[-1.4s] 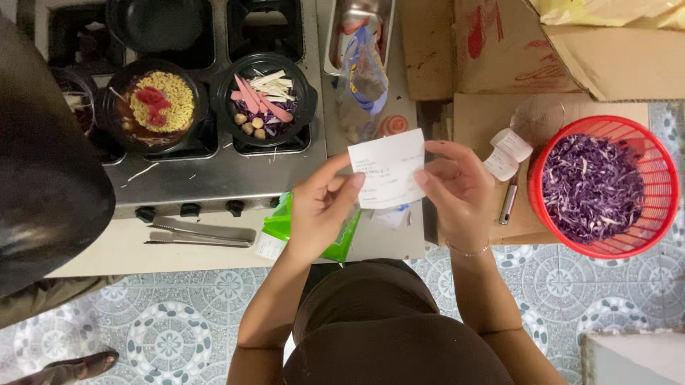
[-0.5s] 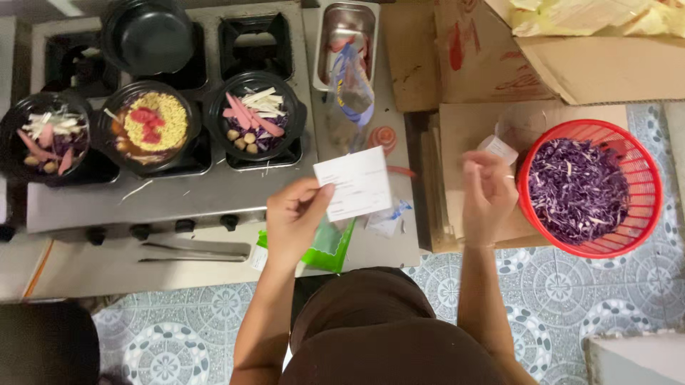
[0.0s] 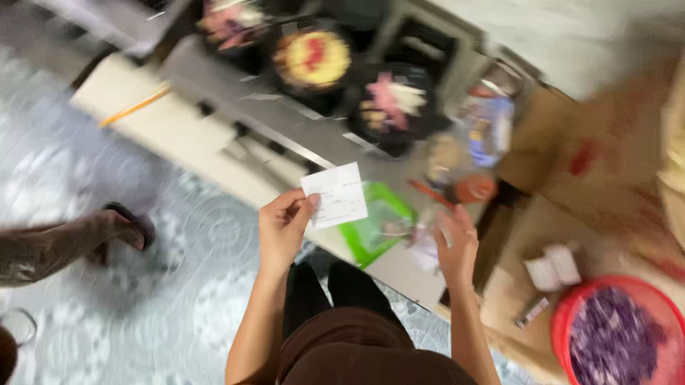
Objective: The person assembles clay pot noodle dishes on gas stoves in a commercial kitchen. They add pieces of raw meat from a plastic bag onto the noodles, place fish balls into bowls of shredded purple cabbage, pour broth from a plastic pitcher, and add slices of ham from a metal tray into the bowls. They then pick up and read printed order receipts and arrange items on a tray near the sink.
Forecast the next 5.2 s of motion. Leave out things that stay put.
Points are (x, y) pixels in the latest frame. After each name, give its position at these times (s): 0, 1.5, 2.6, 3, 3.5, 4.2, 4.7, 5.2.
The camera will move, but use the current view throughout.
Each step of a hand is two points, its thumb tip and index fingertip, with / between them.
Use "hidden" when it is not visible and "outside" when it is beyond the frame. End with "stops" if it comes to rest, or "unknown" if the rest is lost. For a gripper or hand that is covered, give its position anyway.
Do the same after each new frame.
small white order receipt: (334, 195) outside outside outside outside outside outside outside
left hand: (312, 200)/(316, 196) outside outside outside outside outside outside outside
right hand: (438, 230)/(442, 227) outside outside outside outside outside outside outside

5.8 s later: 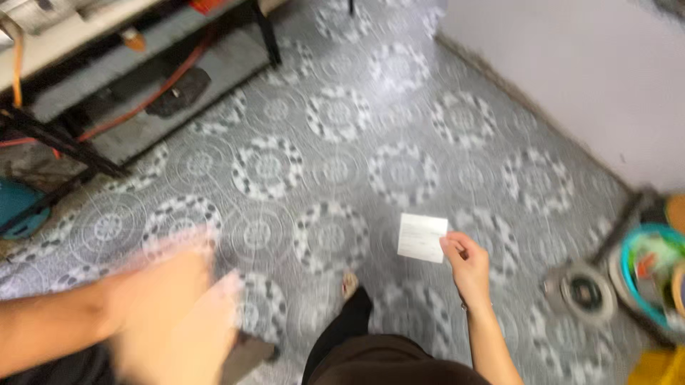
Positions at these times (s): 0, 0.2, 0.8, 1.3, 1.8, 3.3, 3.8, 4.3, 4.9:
small white order receipt: (422, 237) (393, 162) (252, 15) outside outside outside outside stops
small curled white receipt: hidden hidden outside outside outside outside (167, 3) (176, 25) (190, 90)
left hand: (269, 280)/(264, 259) (344, 213)/(345, 196) (247, 23)/(249, 26) outside outside outside outside outside (157, 30)/(159, 32)
right hand: (443, 242)/(442, 238) (412, 162)/(411, 163) (268, 7)/(267, 8) outside outside outside outside outside (184, 9)/(186, 13)

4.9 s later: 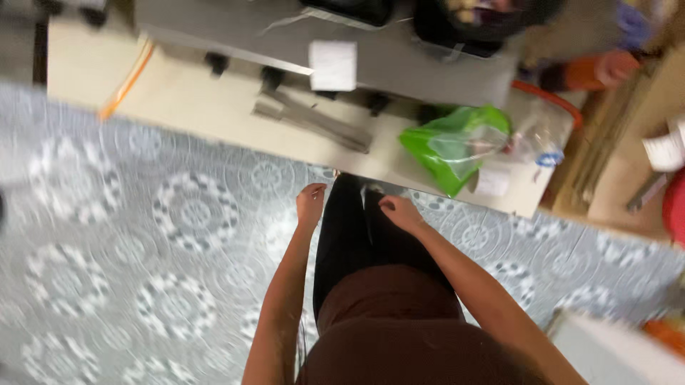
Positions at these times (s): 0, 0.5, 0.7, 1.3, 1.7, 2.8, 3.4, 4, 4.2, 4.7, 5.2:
small curled white receipt: (319, 159) (296, 156) (296, 156) (307, 197) (329, 153) (416, 141) (434, 123) (511, 140) stops
green plastic food bag: (455, 144) (455, 144) (455, 144) (455, 144) (455, 144) (452, 211) (460, 207) (479, 196) stops
long printed order receipt: (679, 137) (679, 137) (679, 137) (679, 137) (679, 137) (679, 137) (679, 137) (679, 137) (549, 172) (575, 167) (605, 212)
medium printed order receipt: (664, 153) (664, 153) (664, 153) (664, 153) (664, 153) (664, 153) (664, 153) (608, 174) (610, 234) (617, 285) outside
left hand: (324, 184)/(328, 180) (327, 213)/(331, 216) (318, 212)/(315, 205) (297, 213)/(293, 210) (311, 182)/(305, 180) (416, 144)/(427, 136) (421, 129)/(429, 121) (507, 182)/(512, 173) (575, 189)/(575, 193) (635, 205)/(625, 204) (655, 277)/outside
right hand: (376, 204)/(375, 200) (346, 191)/(344, 189) (312, 175)/(301, 165) (291, 201)/(289, 192) (362, 200)/(369, 177) (431, 230)/(435, 219) (480, 227)/(486, 215) (613, 176)/(611, 176) (601, 244)/(610, 230) (609, 289)/(613, 275) outside

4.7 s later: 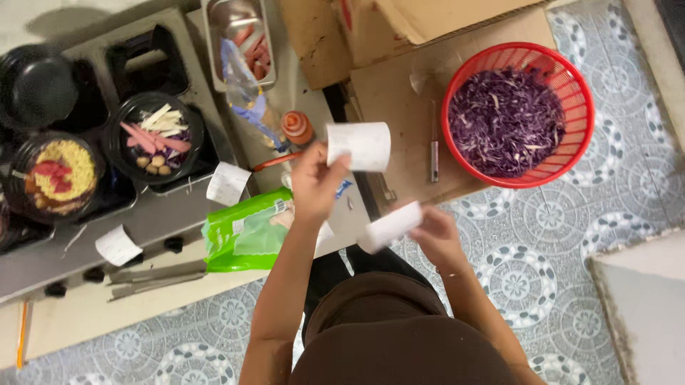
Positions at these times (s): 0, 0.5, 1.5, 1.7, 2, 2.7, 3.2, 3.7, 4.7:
long printed order receipt: (359, 147) (374, 170) (377, 175) (377, 177) (374, 179) (373, 175) (330, 156) (319, 138) (315, 129)
medium printed order receipt: (390, 227) (393, 240) (400, 239) (402, 239) (401, 241) (400, 255) (399, 208) (354, 195) (332, 197)
left hand: (347, 159)/(344, 163) (362, 210)/(326, 157) (346, 222)/(312, 158) (336, 223)/(307, 159) (325, 214)/(303, 152) (334, 204)/(330, 159) (320, 194)/(298, 147) (336, 212)/(303, 156) (325, 205)/(290, 148)
right hand: (406, 230)/(401, 216) (426, 234)/(436, 204) (448, 234)/(431, 214) (449, 234)/(431, 214) (446, 235)/(432, 216) (448, 242)/(435, 227) (434, 207)/(432, 198) (404, 169)/(407, 167) (389, 166)/(394, 167)

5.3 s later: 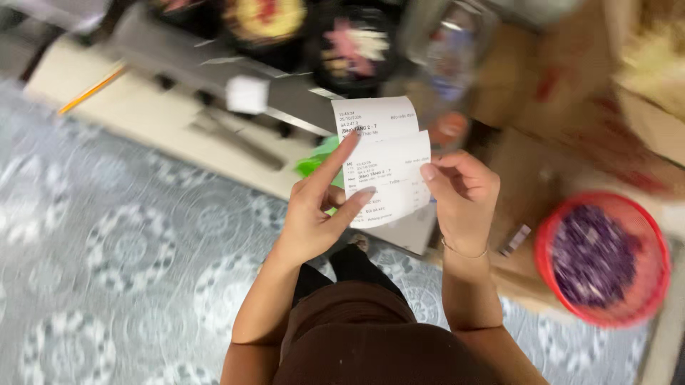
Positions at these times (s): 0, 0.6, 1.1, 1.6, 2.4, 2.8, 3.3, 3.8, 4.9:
long printed order receipt: (375, 123) outside outside outside outside outside outside hidden outside
medium printed order receipt: (389, 180) outside outside outside outside outside outside outside outside
left hand: (363, 197)/(348, 138) outside outside outside outside outside outside unknown
right hand: (423, 171)/(428, 168) outside outside outside outside outside outside outside outside

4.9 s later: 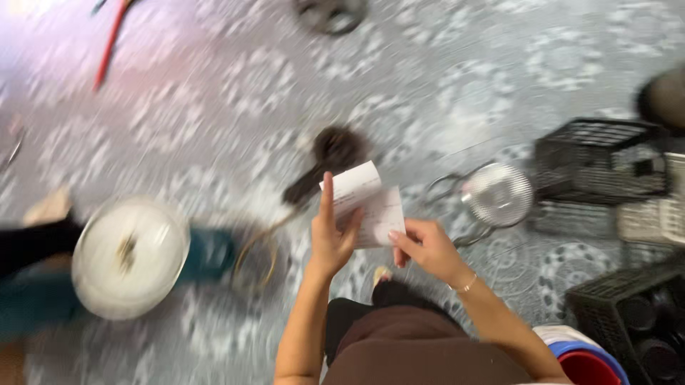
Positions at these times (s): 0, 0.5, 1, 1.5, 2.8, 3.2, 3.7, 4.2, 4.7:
long printed order receipt: (351, 185) outside outside outside hidden hidden hidden hidden hidden
medium printed order receipt: (379, 218) outside outside outside outside outside outside stops
left hand: (357, 213)/(324, 175) outside outside outside outside outside outside outside outside
right hand: (391, 234)/(390, 243) (501, 19)/(488, 33) outside outside outside outside outside outside outside

